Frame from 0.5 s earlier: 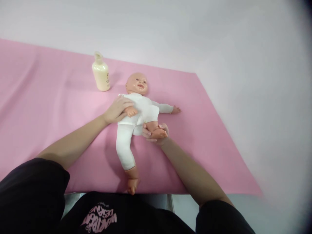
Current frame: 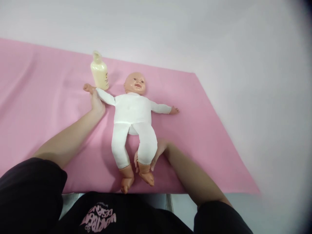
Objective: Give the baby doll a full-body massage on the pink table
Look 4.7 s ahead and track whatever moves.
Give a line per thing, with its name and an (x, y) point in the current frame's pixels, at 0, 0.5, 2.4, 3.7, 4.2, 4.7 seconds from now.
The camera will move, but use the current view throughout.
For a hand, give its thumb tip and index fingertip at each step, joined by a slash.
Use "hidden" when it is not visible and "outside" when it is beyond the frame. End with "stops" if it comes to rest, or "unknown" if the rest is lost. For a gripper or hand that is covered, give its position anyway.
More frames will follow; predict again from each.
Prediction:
left hand: (96, 90)/(108, 87) (115, 99)/(117, 90) (111, 93)/(112, 84) (102, 88)/(104, 83) (94, 86)/(107, 85) (127, 112)/(128, 102)

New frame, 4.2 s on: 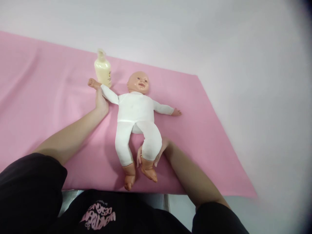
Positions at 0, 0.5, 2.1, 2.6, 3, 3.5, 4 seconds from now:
left hand: (97, 84)/(109, 83) (129, 111)/(130, 101) unknown
right hand: (159, 170)/(142, 164) (171, 128)/(157, 134) (166, 168)/(146, 163) (172, 134)/(159, 138) (158, 122)/(147, 126) (165, 151)/(148, 148) (160, 171)/(142, 162)

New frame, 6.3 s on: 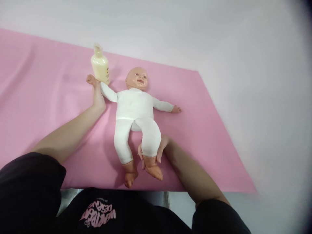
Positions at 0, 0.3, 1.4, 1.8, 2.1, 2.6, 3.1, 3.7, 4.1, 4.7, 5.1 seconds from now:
left hand: (95, 80)/(96, 77) (111, 90)/(111, 79) (131, 114)/(135, 109) (120, 98)/(121, 87) (98, 82)/(95, 76) (104, 87)/(113, 80) (131, 115)/(136, 108) (129, 115)/(137, 108) (129, 115)/(137, 108) (129, 114)/(136, 103) (128, 114)/(135, 102)
right hand: (162, 166)/(143, 158) (174, 152)/(153, 153) (159, 115)/(147, 122) (160, 121)/(148, 127) (163, 168)/(140, 162) (169, 159)/(149, 157) (161, 114)/(150, 122) (158, 114)/(147, 122) stops

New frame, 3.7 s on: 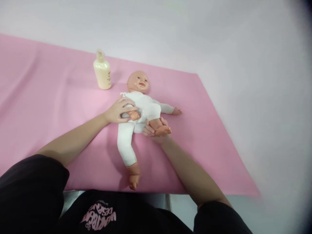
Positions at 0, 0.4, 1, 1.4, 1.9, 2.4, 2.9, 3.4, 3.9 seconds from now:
left hand: (130, 118)/(138, 110) (131, 117)/(138, 111) (130, 117)/(137, 106) (130, 116)/(137, 105) (128, 115)/(136, 104) (128, 113)/(136, 104) stops

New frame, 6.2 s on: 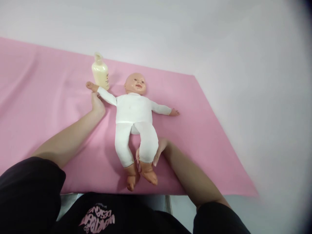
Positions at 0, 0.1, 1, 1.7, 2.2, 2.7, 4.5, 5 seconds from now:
left hand: (94, 90)/(100, 89) (95, 89)/(101, 88) (127, 112)/(130, 105) (109, 89)/(103, 86) (96, 85)/(96, 81) (126, 109)/(125, 100) (113, 95)/(111, 85) (93, 87)/(92, 83)

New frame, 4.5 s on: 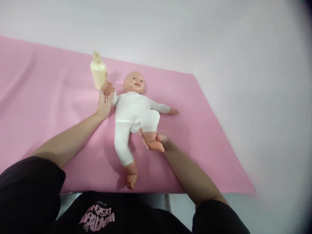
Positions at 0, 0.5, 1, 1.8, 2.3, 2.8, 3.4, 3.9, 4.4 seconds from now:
left hand: (112, 94)/(110, 84) (92, 86)/(91, 83) (105, 91)/(103, 79) (116, 98)/(116, 87) (91, 86)/(92, 80) (122, 105)/(124, 94) (129, 115)/(133, 107) (88, 87)/(94, 81) (115, 101)/(121, 91)
right hand: (158, 138)/(141, 135) (157, 168)/(140, 161) (165, 151)/(146, 147) (158, 142)/(141, 139) (158, 167)/(137, 160) (165, 143)/(148, 143) (158, 122)/(145, 124) (159, 166)/(140, 161) (164, 134)/(147, 136)

